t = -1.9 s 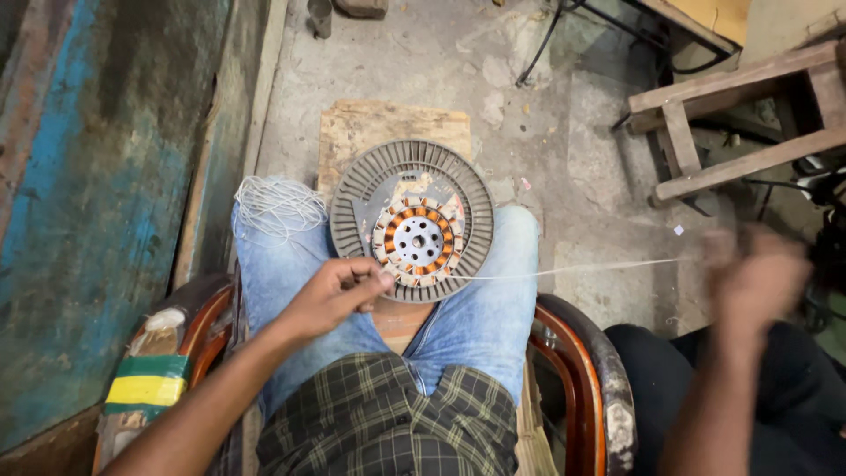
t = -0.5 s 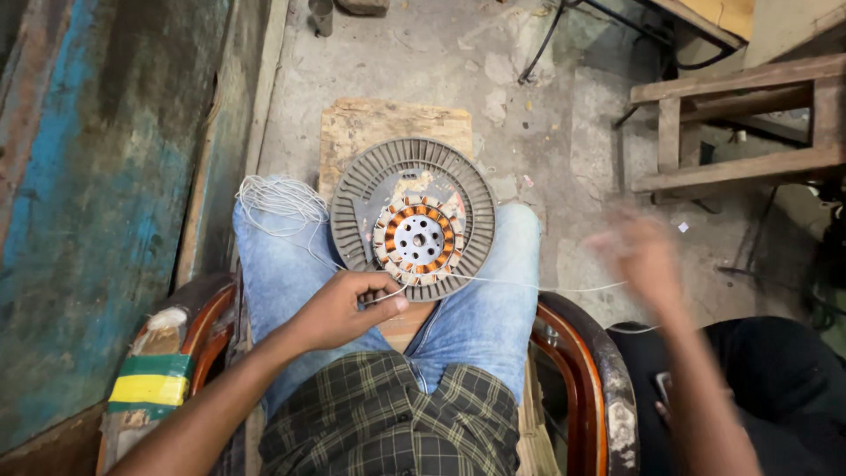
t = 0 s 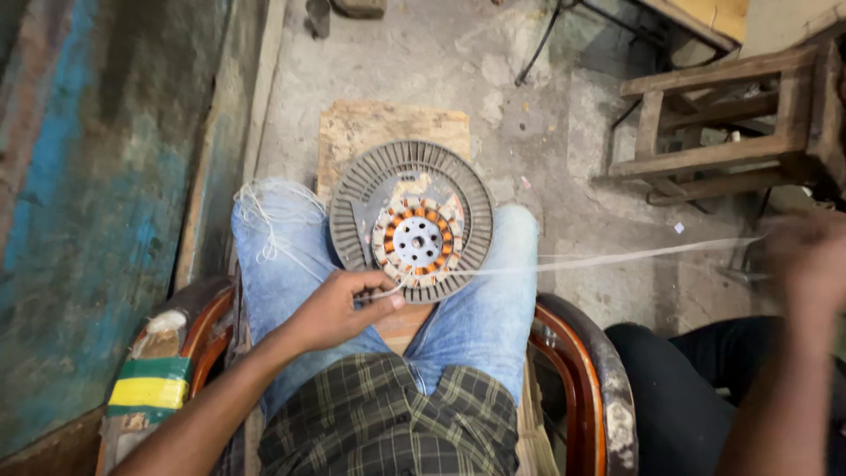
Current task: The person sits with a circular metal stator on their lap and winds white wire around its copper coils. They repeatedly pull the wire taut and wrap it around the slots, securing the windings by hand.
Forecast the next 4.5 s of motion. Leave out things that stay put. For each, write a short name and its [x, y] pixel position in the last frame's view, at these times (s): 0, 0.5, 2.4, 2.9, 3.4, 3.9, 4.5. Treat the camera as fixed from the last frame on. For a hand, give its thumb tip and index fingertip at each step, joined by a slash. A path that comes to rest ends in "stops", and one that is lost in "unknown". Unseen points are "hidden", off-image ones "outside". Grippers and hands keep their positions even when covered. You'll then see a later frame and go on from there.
white string: [398, 288] [396, 286] [395, 288] [395, 294] [396, 284] [447, 274] [433, 290]
right hand: [735, 239]/[751, 215] [709, 235]/[720, 217] [749, 243]/[763, 239] [524, 310]/[510, 299] [489, 301]/[488, 279] [623, 258]/[624, 221] [629, 255]/[625, 234]

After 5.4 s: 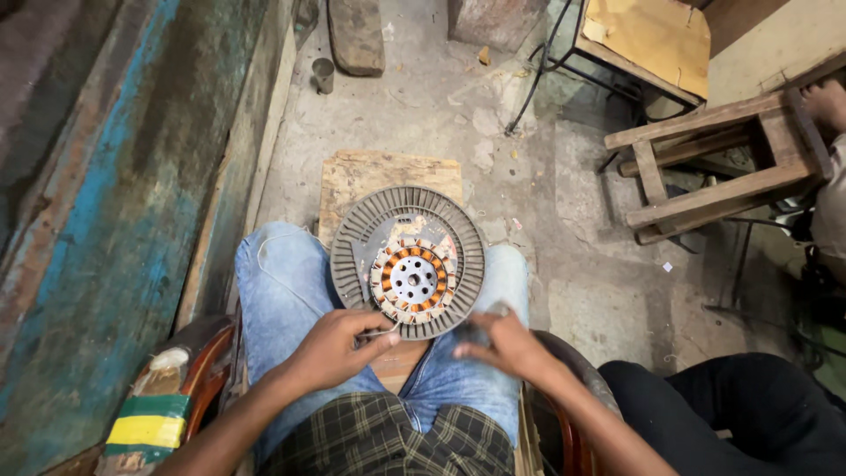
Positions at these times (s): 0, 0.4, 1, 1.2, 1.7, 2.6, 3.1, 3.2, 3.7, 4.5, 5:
white string: [399, 325] [539, 301] [543, 302] [487, 318] [537, 338] [437, 354] [395, 314] [387, 302] [438, 344] [446, 352] [417, 330]
left hand: [395, 338]/[390, 333] [393, 339]/[388, 333] [387, 343]/[383, 334] [389, 344]/[387, 336] [391, 355]/[378, 357] [390, 345]/[403, 339] [389, 325]/[406, 326] [386, 319]/[399, 304] [388, 324]/[390, 300] [402, 334]/[409, 301] [397, 333]/[409, 302]
right hand: [467, 348]/[470, 310] [690, 274]/[716, 247] [721, 295]/[712, 279] [611, 291]/[615, 274] [659, 319]/[655, 305] [528, 417]/[541, 406] [420, 339]/[407, 322] [424, 337]/[413, 320] [409, 294]/[417, 289] [412, 275]/[419, 269] [414, 343]/[425, 336]

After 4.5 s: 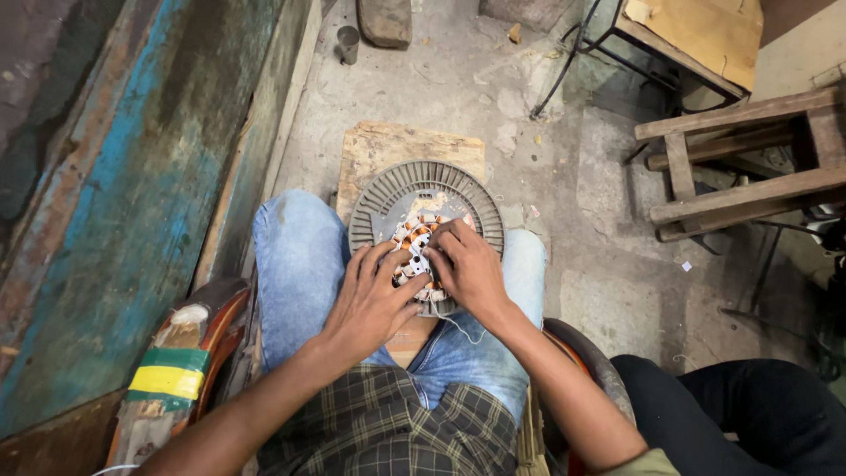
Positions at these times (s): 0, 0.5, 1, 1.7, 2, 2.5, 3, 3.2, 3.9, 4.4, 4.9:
white string: [460, 329] [431, 308] [450, 370] [450, 326] [467, 397] [422, 313] [421, 351] [444, 325] [414, 271] [374, 235] [358, 231]
left hand: [417, 310]/[424, 278] [412, 310]/[425, 279] [409, 308]/[424, 276] [410, 294]/[425, 280] [414, 303]/[418, 288] [404, 305]/[423, 289] [419, 328]/[428, 307] [420, 346]/[420, 329] [371, 301]/[373, 272] [305, 237]/[304, 230] [268, 235]/[274, 229]
right hand: [428, 253]/[435, 247] [428, 320]/[439, 314] [511, 464]/[515, 455] [440, 330]/[431, 327] [428, 349]/[427, 343] [417, 320]/[415, 337] [424, 370]/[429, 370] [475, 331]/[471, 337] [517, 296]/[518, 293] [526, 271]/[526, 265] [531, 273]/[529, 266]

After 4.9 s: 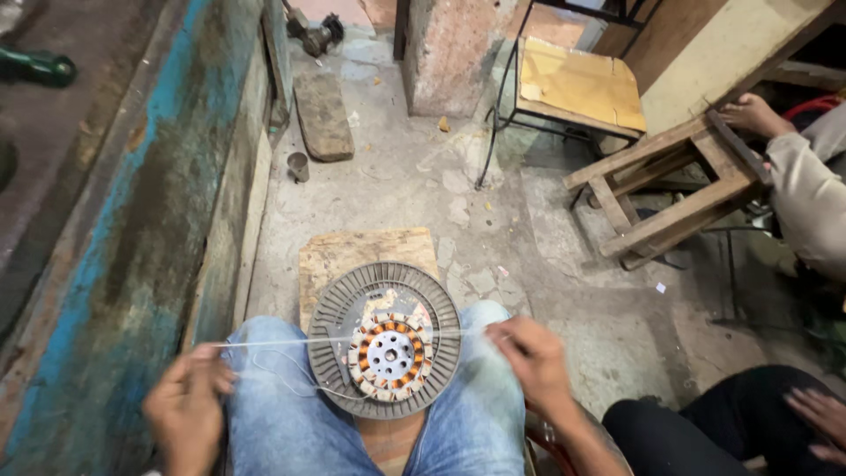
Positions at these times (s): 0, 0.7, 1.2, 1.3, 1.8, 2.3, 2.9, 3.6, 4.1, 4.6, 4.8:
white string: [311, 341] [284, 350] [288, 342] [282, 347] [284, 346] [276, 343] [272, 350] [282, 343] [319, 356] [287, 373] [290, 364]
left hand: [227, 364]/[233, 355] [231, 366]/[220, 352] [219, 361]/[212, 355] [263, 381]/[228, 352] [248, 365]/[240, 349] [206, 359]/[212, 353] [300, 382]/[293, 360] [337, 414]/[319, 376] [324, 399]/[282, 361] [241, 383]/[232, 372] [372, 450]/[363, 403]
right hand: [484, 344]/[480, 337] [468, 358]/[466, 350] [506, 326]/[504, 321] [489, 343]/[488, 338] [488, 344]/[485, 336] [504, 329]/[504, 322] [497, 352]/[499, 343] [436, 413]/[434, 406] [459, 383]/[459, 374] [474, 367]/[472, 360] [424, 444]/[424, 436]

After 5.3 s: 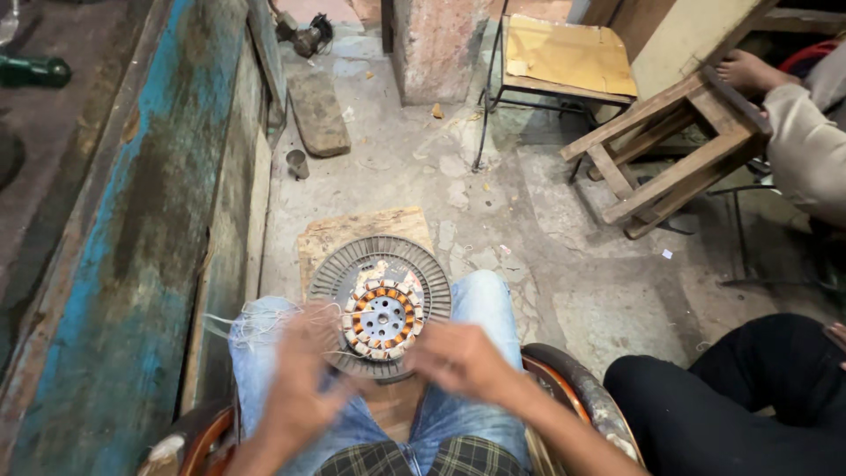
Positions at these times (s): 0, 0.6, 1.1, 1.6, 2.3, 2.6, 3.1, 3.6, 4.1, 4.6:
white string: [268, 327] [279, 327] [272, 329] [283, 328] [277, 320] [283, 315] [286, 320] [289, 317] [280, 311] [277, 317]
left hand: [346, 381]/[315, 334] [365, 398]/[355, 357] [350, 391]/[331, 348] [315, 371]/[282, 324] [397, 397]/[401, 358] [275, 313]/[260, 290] [257, 317]/[260, 323] [263, 328]/[267, 326] [273, 338]/[291, 338] [371, 376]/[382, 369]
right hand: [421, 357]/[420, 348] [406, 385]/[405, 379] [407, 388]/[407, 379] [442, 346]/[442, 337] [424, 370]/[420, 361] [474, 290]/[473, 282] [454, 293]/[453, 287] [469, 288]/[468, 282] [461, 295]/[459, 286] [419, 355]/[417, 346]

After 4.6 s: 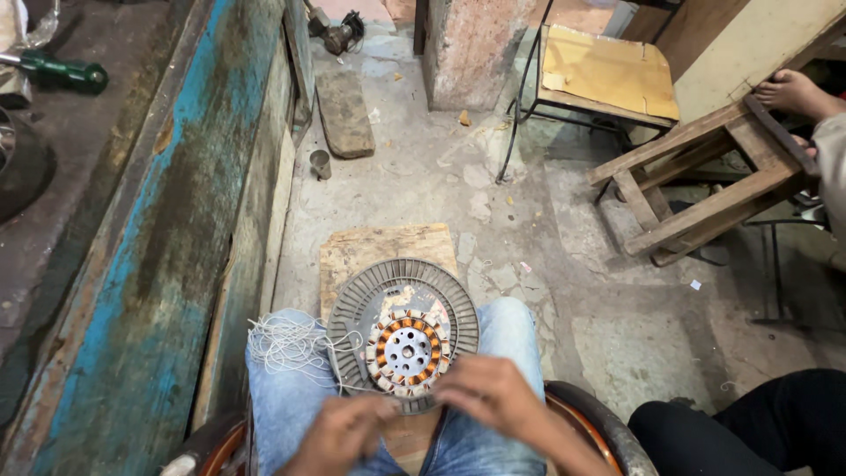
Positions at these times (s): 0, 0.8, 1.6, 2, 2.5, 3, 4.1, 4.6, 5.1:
left hand: [384, 410]/[395, 402] [421, 460]/[431, 443] [408, 418]/[411, 409] [389, 408]/[394, 393] [389, 395]/[393, 379] [390, 394]/[390, 387] [397, 391]/[390, 376] stops
right hand: [439, 399]/[438, 389] [498, 319]/[492, 312] [424, 405]/[418, 390] [422, 410]/[418, 398] [422, 393]/[420, 382] [428, 394]/[427, 381] [435, 372]/[436, 365] [430, 365]/[430, 358] [417, 346]/[419, 342]

